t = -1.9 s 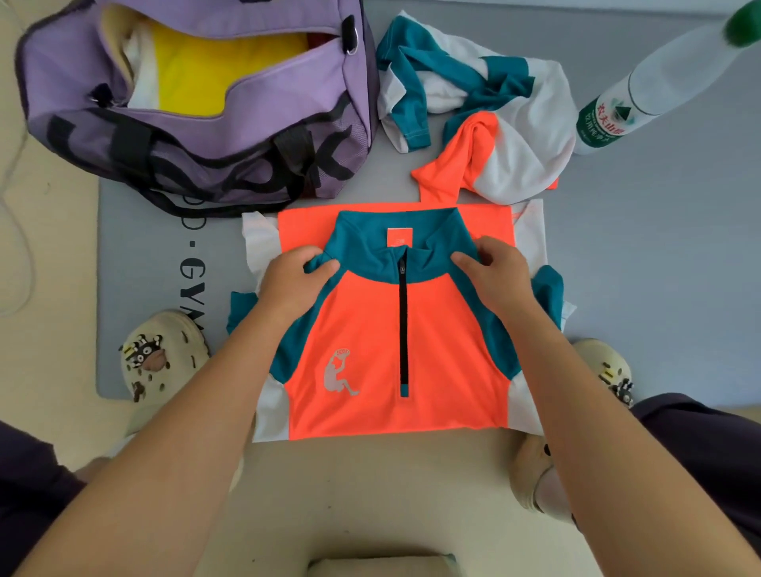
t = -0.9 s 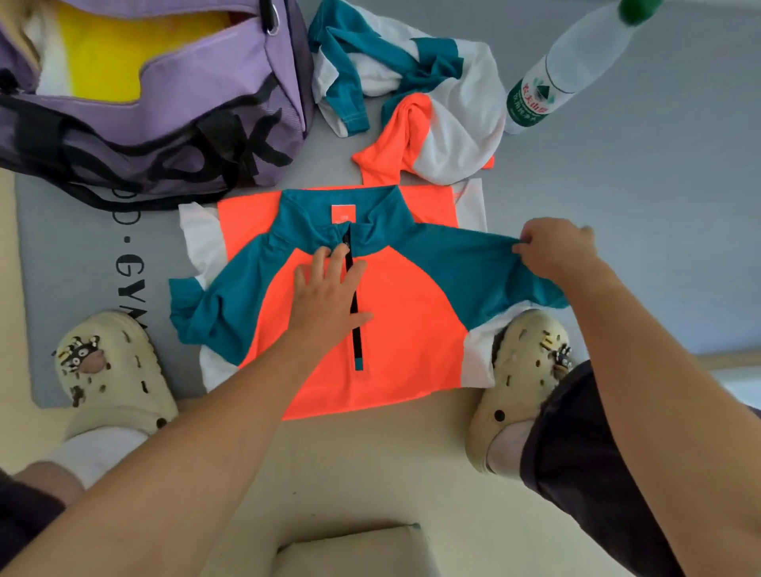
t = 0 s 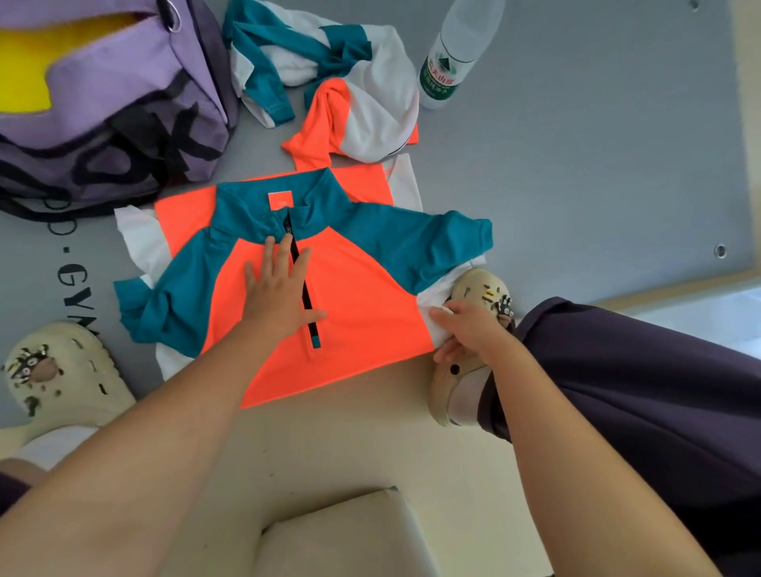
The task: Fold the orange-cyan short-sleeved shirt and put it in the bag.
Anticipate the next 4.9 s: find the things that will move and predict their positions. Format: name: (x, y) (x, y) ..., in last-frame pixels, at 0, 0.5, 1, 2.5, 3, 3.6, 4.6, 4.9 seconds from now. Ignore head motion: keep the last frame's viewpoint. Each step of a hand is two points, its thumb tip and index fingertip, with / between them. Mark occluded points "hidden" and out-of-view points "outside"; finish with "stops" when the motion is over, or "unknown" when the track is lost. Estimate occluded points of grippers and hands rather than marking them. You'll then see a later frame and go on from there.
left hand: (323, 313)/(303, 245) (256, 303)/(242, 281) (189, 382)/(167, 387) (137, 331)/(117, 328) (97, 290)/(89, 290) (123, 299)/(107, 297) (181, 283)/(168, 291) (170, 283)/(167, 287)
right hand: (431, 310)/(437, 321) (340, 306)/(343, 267) (290, 334)/(287, 283) (277, 316)/(265, 275) (277, 317)/(265, 275) (272, 308)/(266, 275) (272, 298)/(290, 302) (290, 323)/(298, 327)

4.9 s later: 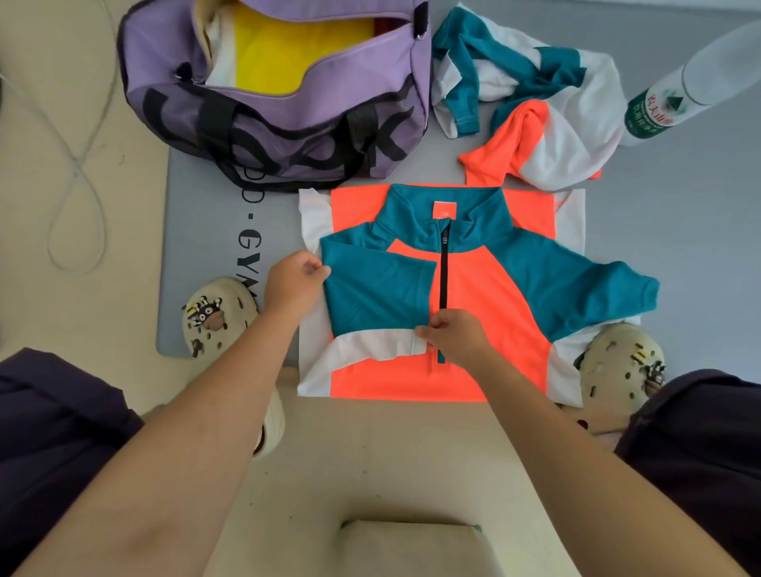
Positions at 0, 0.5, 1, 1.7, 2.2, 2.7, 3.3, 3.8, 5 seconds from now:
orange shirt with cyan sleeves: (442, 293) (439, 294) (444, 293) (442, 291) (440, 292) (441, 292) (438, 292) (441, 292) (396, 297)
left hand: (324, 266)/(321, 269) (465, 309)/(457, 277) (481, 306)/(467, 271) (480, 310)/(479, 315) (470, 301)/(470, 284) (469, 310)/(461, 282) (471, 349)/(478, 311) (547, 318)/(530, 321) (413, 307)/(403, 304)
right hand: (421, 331)/(431, 338) (577, 266)/(598, 245) (597, 283)/(603, 276) (555, 257)/(543, 254) (551, 261)/(553, 255) (552, 300)/(588, 290) (539, 337)/(556, 337) (525, 336)/(521, 332) (392, 248)/(410, 244)

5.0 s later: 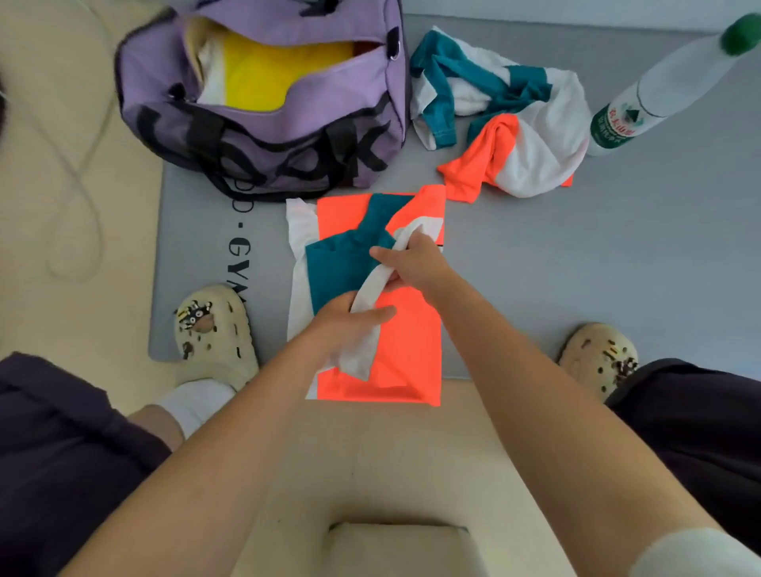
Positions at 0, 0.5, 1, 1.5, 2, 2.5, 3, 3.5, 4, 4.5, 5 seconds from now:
orange shirt with cyan sleeves: (378, 300) (345, 301) (351, 296) (403, 306) (417, 269) (410, 267) (410, 272) stops
left hand: (393, 309)/(386, 307) (302, 317)/(296, 329) (310, 314)/(294, 315) (428, 281)/(444, 268) (409, 217)/(393, 204) (368, 266)/(360, 259) (327, 279)/(300, 284) (310, 242)/(301, 262) (308, 292)/(304, 309) (324, 272)/(311, 250) (378, 277)/(355, 221)
right hand: (373, 253)/(391, 250) (405, 256)/(409, 258) (398, 309)/(405, 316) (440, 295)/(441, 286) (512, 239)/(523, 233) (453, 269)/(468, 244) (413, 302)/(431, 249) (466, 292)/(515, 278) (488, 309)/(504, 331) (520, 285)/(526, 270) (427, 236)/(440, 226)

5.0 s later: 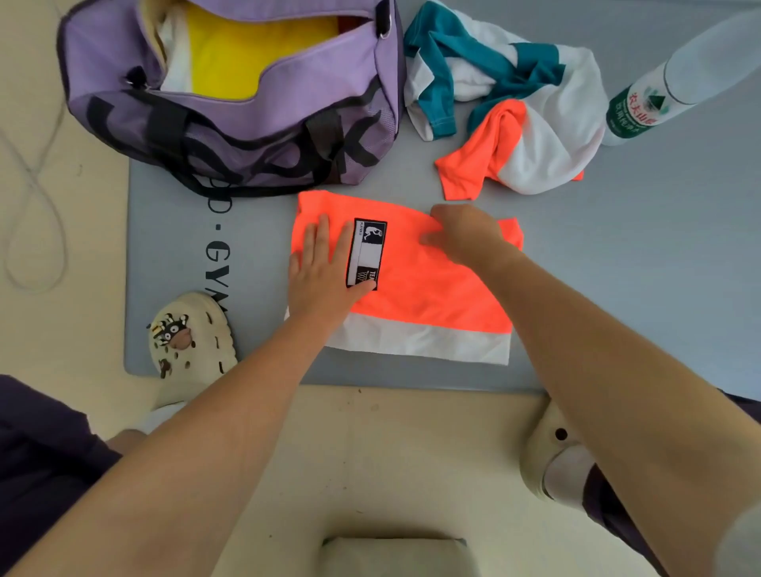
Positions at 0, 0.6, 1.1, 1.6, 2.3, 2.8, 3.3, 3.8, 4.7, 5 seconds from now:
orange shirt with cyan sleeves: (404, 280) (401, 305) (404, 307) (402, 302) (420, 240) (423, 243) (418, 273) (414, 266) (415, 274) (415, 273)
left hand: (370, 283)/(345, 222) (349, 292)/(315, 277) (376, 305)/(341, 305) (378, 298)/(370, 295) (365, 243)/(358, 188) (368, 237)/(365, 216) (367, 222)/(359, 207) (353, 286)/(329, 313) (340, 291)/(329, 298) (355, 210)/(337, 245)
right hand: (424, 237)/(438, 225) (452, 311)/(470, 328) (449, 320)/(476, 324) (457, 311)/(464, 318) (483, 250)/(487, 205) (497, 248)/(497, 219) (496, 215)/(492, 211) (459, 289)/(487, 312) (471, 309)/(497, 311) (477, 241)/(492, 251)

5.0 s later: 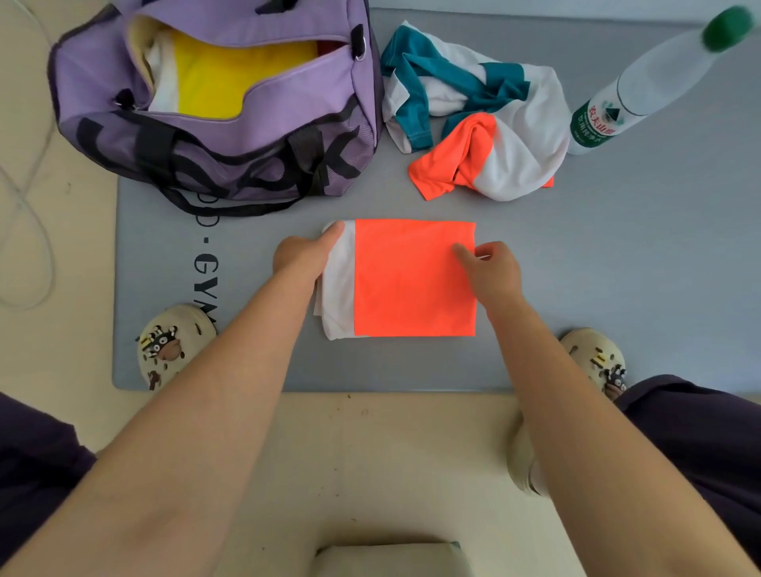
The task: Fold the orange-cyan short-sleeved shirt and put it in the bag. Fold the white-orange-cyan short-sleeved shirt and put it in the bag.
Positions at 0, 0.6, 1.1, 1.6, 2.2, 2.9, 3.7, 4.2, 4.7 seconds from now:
orange shirt with cyan sleeves: (398, 278) (398, 276) (396, 279) (394, 240) (230, 126) (251, 92) (225, 69) (219, 47) (219, 47)
purple duffel bag: (219, 107) (219, 107) (219, 107) (219, 107) (219, 107) (219, 107) (204, 83) (198, 75) (223, 69)
left hand: (339, 220)/(323, 254) (330, 266)/(317, 290) (344, 271)/(308, 271) (363, 215)/(358, 211) (144, 84)/(146, 88) (178, 63)/(160, 47) (162, 123)/(131, 69) (106, 90)/(85, 75) (110, 32)/(84, 25)
right hand: (456, 246)/(471, 256) (453, 268)/(477, 300) (448, 279)/(477, 285) (436, 210)/(434, 214) (242, 57)/(265, 78) (268, 59)/(297, 66) (251, 119)/(270, 114) (214, 111)/(244, 118) (269, 15)/outside

